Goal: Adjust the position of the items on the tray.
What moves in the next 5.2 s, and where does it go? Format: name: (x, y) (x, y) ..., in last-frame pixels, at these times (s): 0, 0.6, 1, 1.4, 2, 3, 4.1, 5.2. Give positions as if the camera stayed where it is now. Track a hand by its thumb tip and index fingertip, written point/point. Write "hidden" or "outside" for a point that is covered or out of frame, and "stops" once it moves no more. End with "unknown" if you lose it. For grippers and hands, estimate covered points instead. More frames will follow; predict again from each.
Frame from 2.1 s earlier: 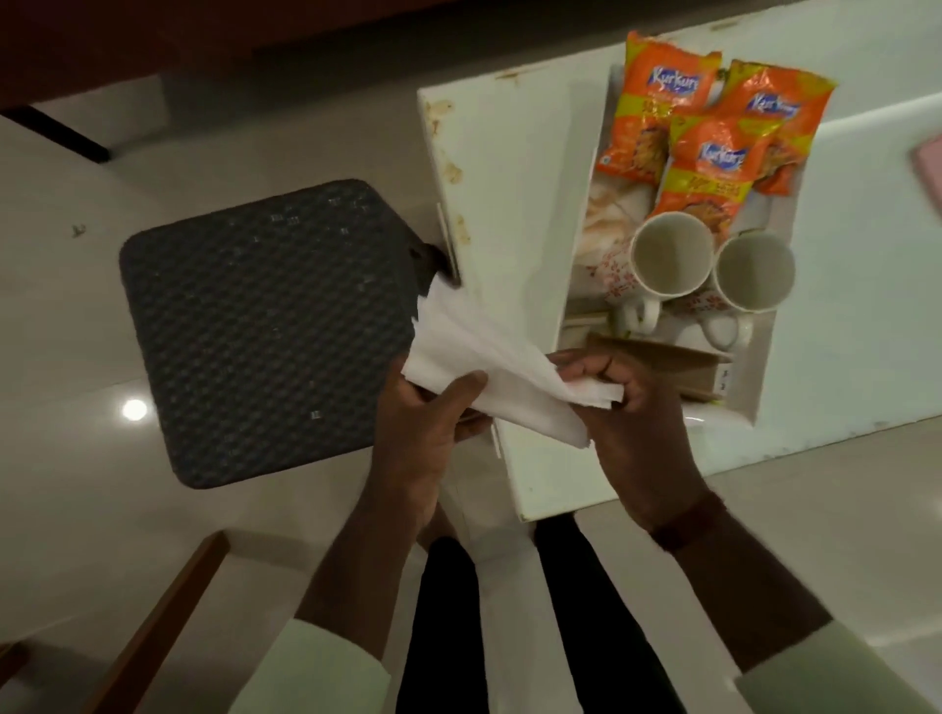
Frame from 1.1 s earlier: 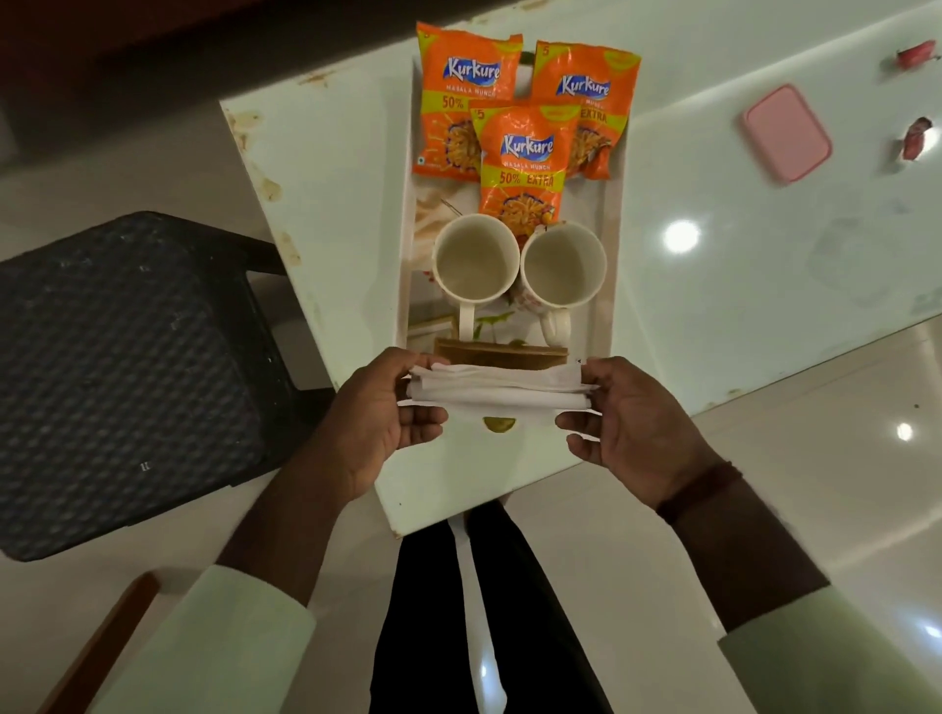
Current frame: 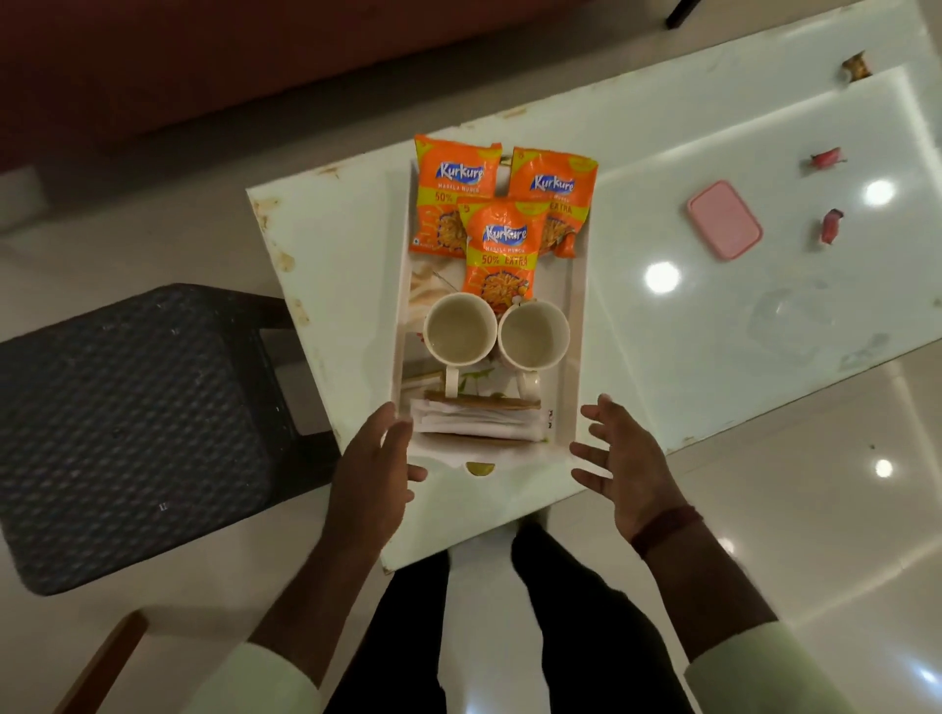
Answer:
folded white tissues: (478, 421) (478, 421) (478, 421) (478, 421) (464, 421) (420, 302) stops
white serving tray with mugs and snacks: (492, 309) (492, 309) (492, 309) (492, 309) (491, 326) (516, 277) (500, 286) (500, 286)
left hand: (403, 416)/(399, 397) (406, 436)/(386, 422) (453, 482)/(414, 480) (480, 482)/(463, 473) (452, 471)/(448, 466) (363, 324)/(367, 320) (472, 332)/(414, 279) outside
right hand: (602, 398)/(579, 406) (645, 297)/(631, 300) (550, 142)/(548, 117) (509, 141)/(505, 142) (518, 159)/(520, 152) (657, 209)/(650, 219) (693, 257)/(711, 191) outside

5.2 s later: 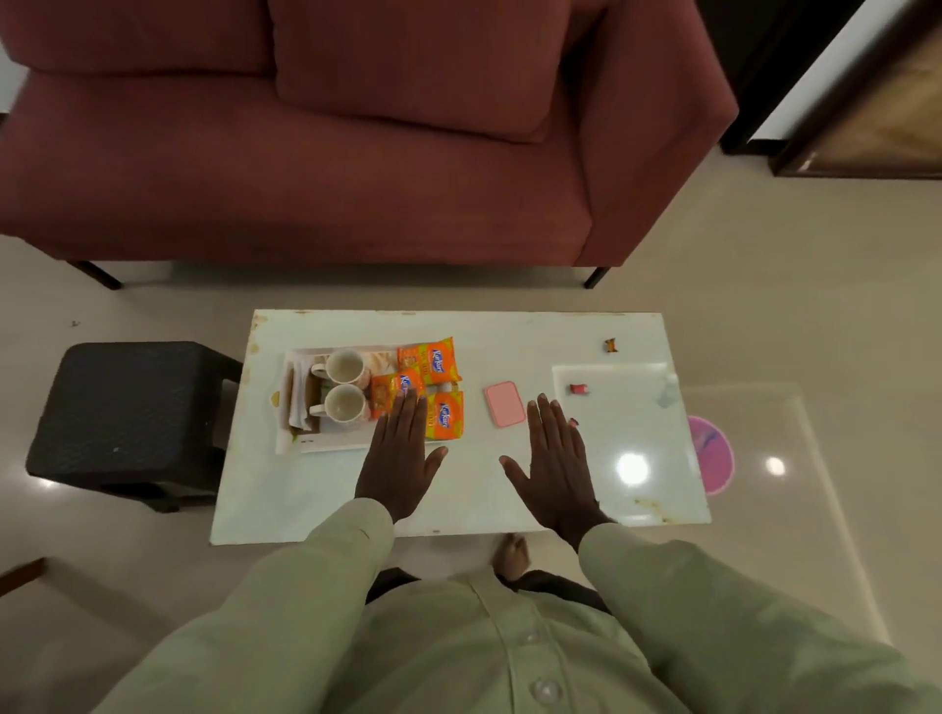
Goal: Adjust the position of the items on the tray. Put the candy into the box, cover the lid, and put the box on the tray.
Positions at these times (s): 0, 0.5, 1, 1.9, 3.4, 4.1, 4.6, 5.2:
pink plastic lid: (505, 403) (505, 403) (505, 403) (505, 403) (505, 403) (505, 403) (509, 408) (534, 447)
clear plastic box: (533, 481) (533, 481) (533, 481) (533, 481) (545, 455) (538, 465) (535, 469) (522, 474)
red-wrapped candy: (574, 424) (574, 424) (574, 424) (574, 424) (553, 461) (539, 479) (539, 479) hidden
left hand: (443, 448)/(419, 401) (527, 443)/(504, 395) (539, 464)/(510, 417) (566, 493)/(528, 446) (564, 474)/(538, 412) (553, 485)/(528, 422) (545, 492)/(519, 432) (534, 488)/(516, 441)
right hand: (508, 455)/(535, 405) (583, 446)/(610, 399) (587, 431)/(616, 396) (559, 394)/(581, 373) (563, 403)/(557, 425) (516, 390)/(518, 382) (506, 424)/(493, 379) (549, 456)/(527, 443)

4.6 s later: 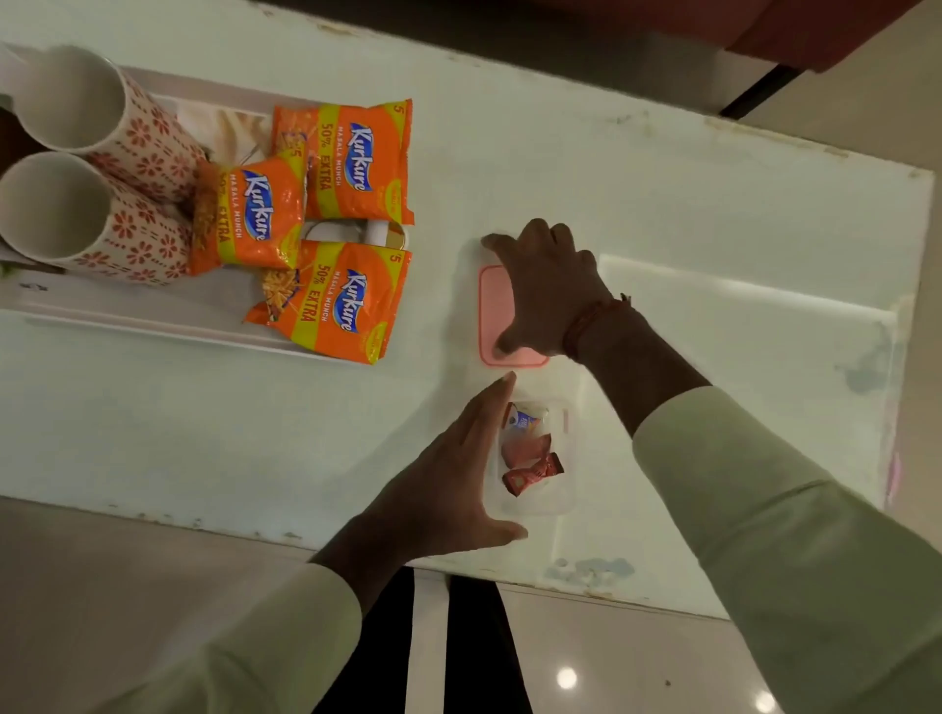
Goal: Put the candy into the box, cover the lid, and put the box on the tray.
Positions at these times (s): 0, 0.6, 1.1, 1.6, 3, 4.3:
pink plastic lid: (511, 315) (541, 434) (542, 455) (535, 451) (534, 459) (455, 317)
clear plastic box: (533, 453) (506, 453) (507, 455) (502, 457) (520, 461) (465, 328)
left hand: (538, 532)/(517, 381) (515, 512)/(505, 396) (515, 512)/(504, 398) (516, 511)/(504, 386) (503, 467)/(486, 448) (411, 336)/(403, 332)
right hand: (494, 350)/(492, 239) (572, 476)/(527, 420) (554, 507)/(525, 436) (537, 522)/(514, 449) (561, 489)/(569, 474) (477, 356)/(483, 357)

